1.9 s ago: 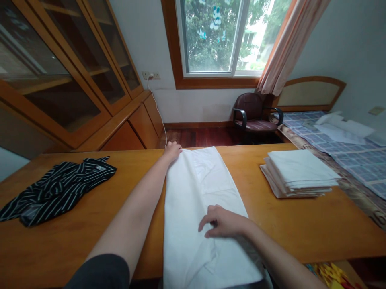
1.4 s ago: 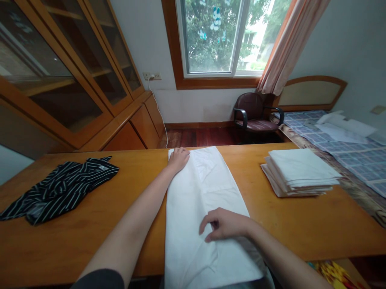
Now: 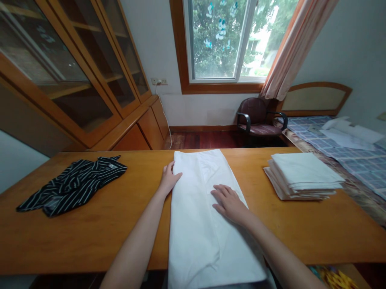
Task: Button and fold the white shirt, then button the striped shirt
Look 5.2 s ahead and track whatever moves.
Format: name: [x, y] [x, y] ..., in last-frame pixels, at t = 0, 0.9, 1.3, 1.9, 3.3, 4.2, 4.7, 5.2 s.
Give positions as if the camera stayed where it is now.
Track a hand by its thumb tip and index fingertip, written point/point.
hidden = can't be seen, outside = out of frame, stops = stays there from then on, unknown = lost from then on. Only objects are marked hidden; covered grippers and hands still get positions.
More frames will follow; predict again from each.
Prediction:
white shirt: [205, 205] [206, 191] [205, 191] [206, 194] [201, 201] [214, 199] [214, 199] [207, 200]
left hand: [180, 173]/[175, 162] [201, 241]/[196, 229] [188, 240]/[191, 242] [185, 188]/[185, 186] [182, 174]/[185, 162] [207, 188]/[208, 178] [207, 190]/[207, 179] [199, 189]/[205, 181]
right hand: [216, 205]/[212, 193] [212, 203]/[209, 193] [212, 208]/[207, 199] [209, 212]/[206, 207] [219, 205]/[213, 202] [224, 194]/[226, 184] [224, 195]/[225, 184] [219, 207]/[215, 200]

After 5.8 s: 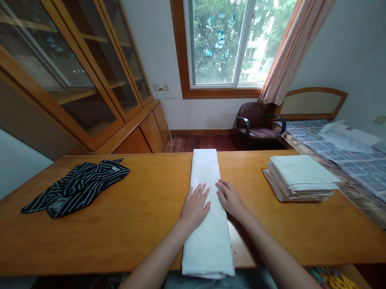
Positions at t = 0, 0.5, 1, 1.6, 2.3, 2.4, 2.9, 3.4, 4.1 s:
white shirt: [209, 201] [207, 200] [209, 207] stops
left hand: [209, 202]/[211, 189] [203, 194]/[203, 184] [201, 201]/[203, 198] [185, 196]/[184, 184] [187, 199]/[189, 187] [196, 203]/[198, 190] [174, 202]/[172, 189] [172, 197]/[172, 185] [172, 200]/[171, 188]
right hand: [219, 192]/[215, 185] [223, 207]/[220, 192] [227, 186]/[222, 180] [231, 191]/[235, 180] [220, 196]/[218, 184] [206, 202]/[206, 189] [236, 190]/[240, 179] [235, 190]/[234, 180] [231, 190]/[233, 179]

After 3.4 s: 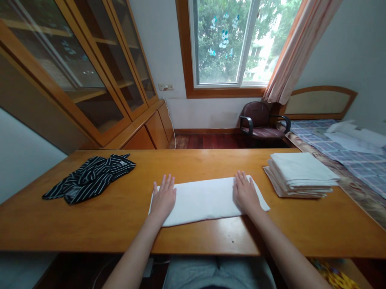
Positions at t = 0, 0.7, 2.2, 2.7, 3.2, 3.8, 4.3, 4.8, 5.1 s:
white shirt: [206, 199] [207, 199] [213, 187] [206, 199] [202, 196] [200, 196] [200, 195] [199, 197] [199, 192]
left hand: [175, 189]/[175, 179] [175, 193]/[174, 182] [183, 189]/[187, 182] [192, 183]/[193, 176] [189, 184]/[192, 177] [185, 187]/[188, 181] [184, 188]/[188, 184] [179, 202]/[188, 199] [178, 203]/[188, 198]
right hand: [235, 185]/[235, 176] [232, 185]/[234, 175] [231, 190]/[233, 181] [220, 202]/[217, 189] [220, 203]/[213, 199] [219, 205]/[211, 197] [220, 212]/[213, 205] [217, 223]/[211, 215] [218, 213]/[212, 207]

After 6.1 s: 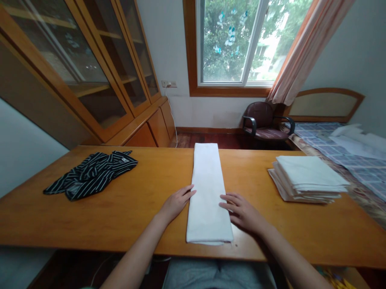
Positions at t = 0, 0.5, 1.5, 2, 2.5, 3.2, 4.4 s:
white shirt: [208, 188] [209, 189] [208, 189] [209, 189] [209, 184] [207, 183] [206, 179]
left hand: [189, 197]/[197, 192] [189, 218]/[197, 210] [195, 214]/[202, 212] [196, 213]/[206, 210] [197, 205]/[197, 208] [203, 197]/[198, 181] [206, 196]/[209, 183]
right hand: [227, 215]/[220, 205] [228, 214]/[220, 208] [225, 215]/[217, 209] [224, 214]/[216, 211] [224, 202]/[220, 204] [216, 194]/[218, 182] [214, 197]/[209, 186]

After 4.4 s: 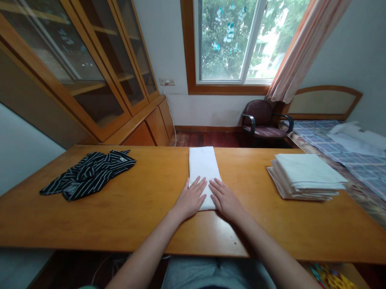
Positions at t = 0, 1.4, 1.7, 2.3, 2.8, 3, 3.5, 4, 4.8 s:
left hand: [205, 195]/[208, 182] [204, 194]/[208, 183] [197, 190]/[201, 179] [186, 185]/[189, 176] [186, 186]/[190, 177] [187, 187]/[192, 178] [187, 189]/[194, 180] [187, 193]/[196, 182] [188, 192]/[196, 184]
right hand: [213, 196]/[208, 185] [210, 197]/[205, 183] [214, 195]/[210, 181] [229, 188]/[224, 179] [227, 189]/[223, 181] [225, 191]/[220, 182] [226, 192]/[218, 184] stops

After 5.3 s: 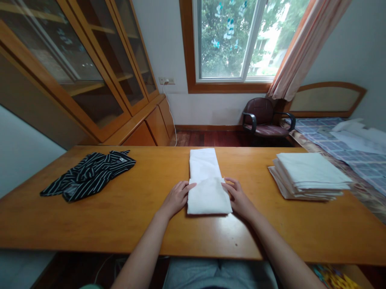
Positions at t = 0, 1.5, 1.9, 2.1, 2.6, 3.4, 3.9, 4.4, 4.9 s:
left hand: [189, 193]/[196, 185] [191, 197]/[200, 191] [191, 196]/[198, 192] [192, 194]/[195, 190] [194, 186]/[193, 186] [194, 180]/[194, 184] [194, 178]/[187, 174] [195, 176]/[189, 171] [194, 176]/[195, 179]
right hand: [224, 197]/[221, 185] [219, 194]/[211, 188] [220, 196]/[215, 191] [222, 193]/[220, 190] [220, 186]/[220, 180] [221, 180]/[221, 181] [219, 180]/[220, 181] [222, 179]/[224, 180] [224, 178]/[225, 179]

